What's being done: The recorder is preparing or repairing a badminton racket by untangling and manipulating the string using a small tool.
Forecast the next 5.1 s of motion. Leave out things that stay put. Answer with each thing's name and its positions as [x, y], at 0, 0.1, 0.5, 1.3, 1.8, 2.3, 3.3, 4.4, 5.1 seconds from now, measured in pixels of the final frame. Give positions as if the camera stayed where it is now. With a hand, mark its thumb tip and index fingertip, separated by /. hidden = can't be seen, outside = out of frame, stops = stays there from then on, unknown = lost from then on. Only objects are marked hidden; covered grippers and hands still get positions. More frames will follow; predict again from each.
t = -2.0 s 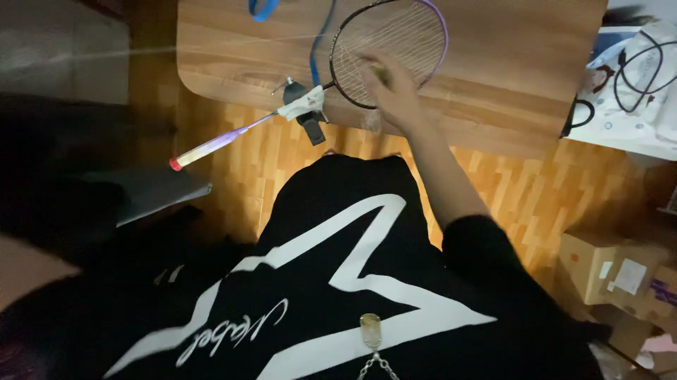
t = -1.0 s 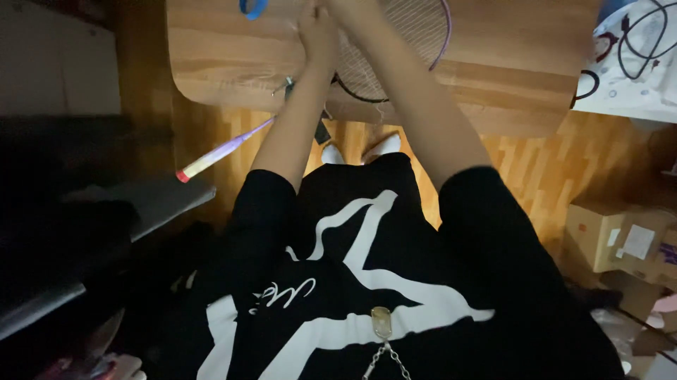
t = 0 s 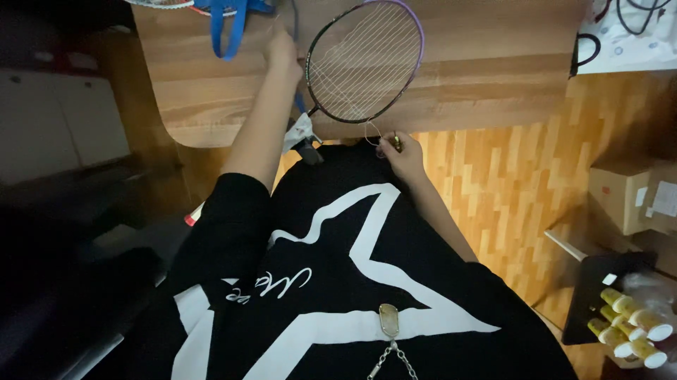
green-handled stringing awl: [397, 141] [400, 135] [402, 126] [396, 128] [394, 136] [399, 139] [404, 144] [401, 153] [381, 132]
white racket string: [368, 129] [365, 130] [363, 132] [364, 130] [365, 133] [366, 126] [363, 138] [373, 143] [358, 109]
left hand: [274, 21]/[292, 30] [272, 22]/[286, 27] [300, 36]/[297, 42] [292, 37]/[281, 38] [291, 34]/[282, 36] [290, 34]/[281, 37] [290, 31]/[276, 33] [370, 101]/[374, 103] [362, 120]/[365, 112]
right hand: [381, 143]/[382, 144] [386, 136]/[385, 137] [381, 117]/[384, 124] [383, 122]/[384, 134] [383, 128]/[384, 141] [388, 132]/[390, 146] [391, 137]/[390, 147] [390, 144]/[395, 159] [389, 138]/[385, 117]

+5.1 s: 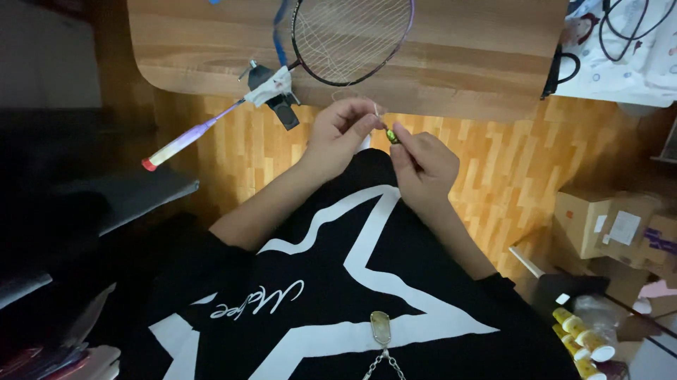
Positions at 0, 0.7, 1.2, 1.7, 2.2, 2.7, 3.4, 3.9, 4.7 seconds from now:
green-handled stringing awl: [391, 136] [393, 142] [391, 141] [393, 140] [393, 141] [391, 144] [396, 145] [398, 145] [405, 146]
left hand: [372, 121]/[376, 114] [374, 128]/[372, 118] [374, 125]/[371, 121] [376, 123]/[372, 114] [374, 123]/[370, 116] [375, 130]/[371, 121] [377, 128]/[376, 121] [378, 129]/[376, 121] [385, 132]/[381, 126]
right hand: [398, 144]/[398, 122] [397, 153]/[398, 129] [396, 153]/[394, 130] [399, 152]/[397, 127] [399, 151]/[400, 127] [397, 155]/[394, 131] [406, 154]/[403, 130] [406, 155]/[405, 130] [410, 159]/[410, 134]

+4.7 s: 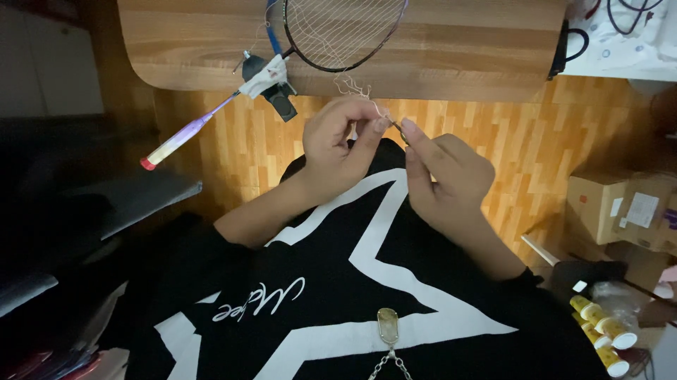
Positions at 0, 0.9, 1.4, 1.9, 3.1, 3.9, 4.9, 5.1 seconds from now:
green-handled stringing awl: [404, 135] [411, 143] [409, 138] [414, 134] [419, 137] [408, 124] [395, 141] [395, 134]
white racket string: [372, 102] [379, 107] [368, 107] [391, 110] [394, 109] [394, 101] [383, 118] [389, 114]
left hand: [383, 121]/[379, 115] [390, 126]/[387, 121] [402, 144]/[400, 141] [388, 125]/[393, 111] [399, 123]/[397, 121] [396, 105]/[393, 104] [382, 125]/[382, 116] [389, 118]/[388, 112]
right hand: [410, 148]/[408, 122] [415, 149]/[414, 130] [414, 147]/[417, 131] [424, 155]/[423, 131] [427, 154]/[429, 129] [421, 125]/[408, 125] [402, 132]/[388, 137] [406, 135]/[393, 135]

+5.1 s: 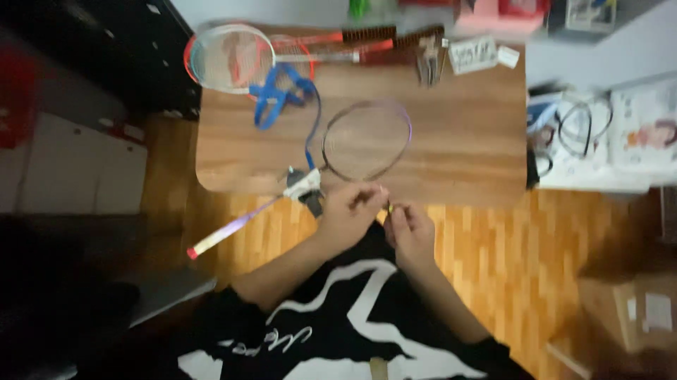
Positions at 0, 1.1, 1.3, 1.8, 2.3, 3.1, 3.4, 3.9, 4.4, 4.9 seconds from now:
green-handled stringing awl: [389, 209] [406, 210] [407, 207] [416, 210] [417, 207] [422, 215] [407, 218] [410, 220] [416, 226] [424, 238]
white racket string: [382, 193] [386, 191] [388, 192] [391, 201] [392, 207] [393, 210] [387, 206] [391, 209] [391, 218] [395, 235]
left hand: [382, 196]/[382, 192] [385, 198]/[388, 195] [386, 199]/[387, 195] [387, 202]/[386, 198] [390, 210]/[388, 206] [388, 205]/[389, 203] [385, 203]/[386, 204] [387, 208]/[391, 209] [390, 216]/[391, 216] [397, 234]/[397, 238]
right hand: [397, 210]/[388, 210] [395, 200]/[404, 195] [397, 198]/[405, 193] [404, 203]/[410, 202] [403, 210]/[400, 212] [405, 212]/[406, 217] [408, 217]/[402, 214] [410, 221]/[403, 214] [419, 227]/[415, 215] [428, 238]/[427, 229]

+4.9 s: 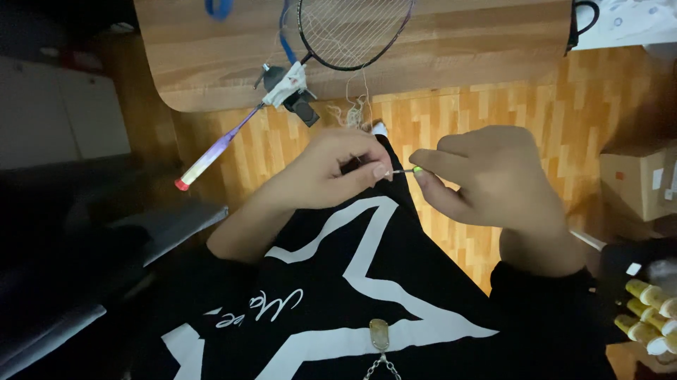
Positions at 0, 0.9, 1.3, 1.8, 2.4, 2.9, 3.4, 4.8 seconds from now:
green-handled stringing awl: [417, 170] [410, 175] [406, 161] [398, 158] [405, 149] [398, 148] [402, 147] [417, 155]
white racket string: [381, 170] [394, 167] [380, 147] [376, 147] [353, 104] [373, 127] [377, 130] [416, 139]
left hand: [382, 168]/[383, 173] [391, 172]/[391, 174] [376, 145]/[379, 147] [376, 144]/[387, 143] [373, 131]/[366, 131] [374, 133]/[364, 132] [374, 135]/[372, 131] [399, 137]/[392, 138]
right hand: [422, 169]/[420, 157] [405, 180]/[396, 173] [407, 159]/[400, 135] [398, 161]/[394, 134] [405, 151]/[402, 125] [400, 149]/[398, 124] [401, 150]/[400, 124] [394, 149]/[406, 171]

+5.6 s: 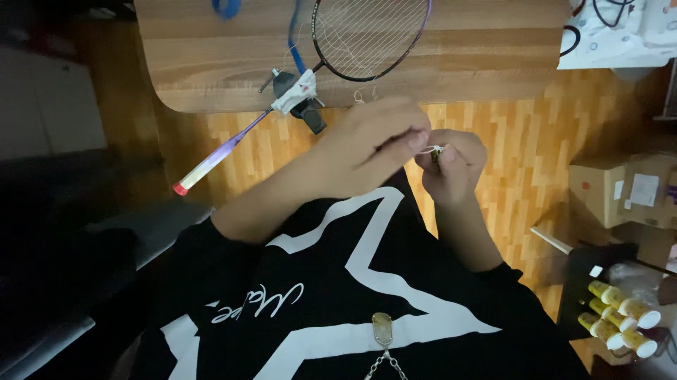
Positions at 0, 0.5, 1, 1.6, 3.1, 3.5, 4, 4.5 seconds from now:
green-handled stringing awl: [436, 156] [455, 163] [436, 141] [428, 133] [439, 155] [449, 146] [463, 120] [446, 124]
white racket string: [428, 149] [379, 133] [419, 112] [411, 106] [420, 108] [420, 107] [421, 120] [416, 113]
left hand: [421, 143]/[419, 139] [418, 132]/[380, 137] [410, 125]/[418, 110] [401, 116]/[403, 101] [416, 134]/[378, 154] [408, 113]/[402, 121] [409, 124]/[402, 129] [411, 131]/[421, 96]
right hand: [449, 151]/[424, 151] [467, 153]/[441, 173] [443, 147]/[419, 132] [429, 138]/[428, 105] [460, 140]/[437, 176] [463, 137]/[439, 164] [441, 119]/[435, 116] [425, 112]/[426, 120]

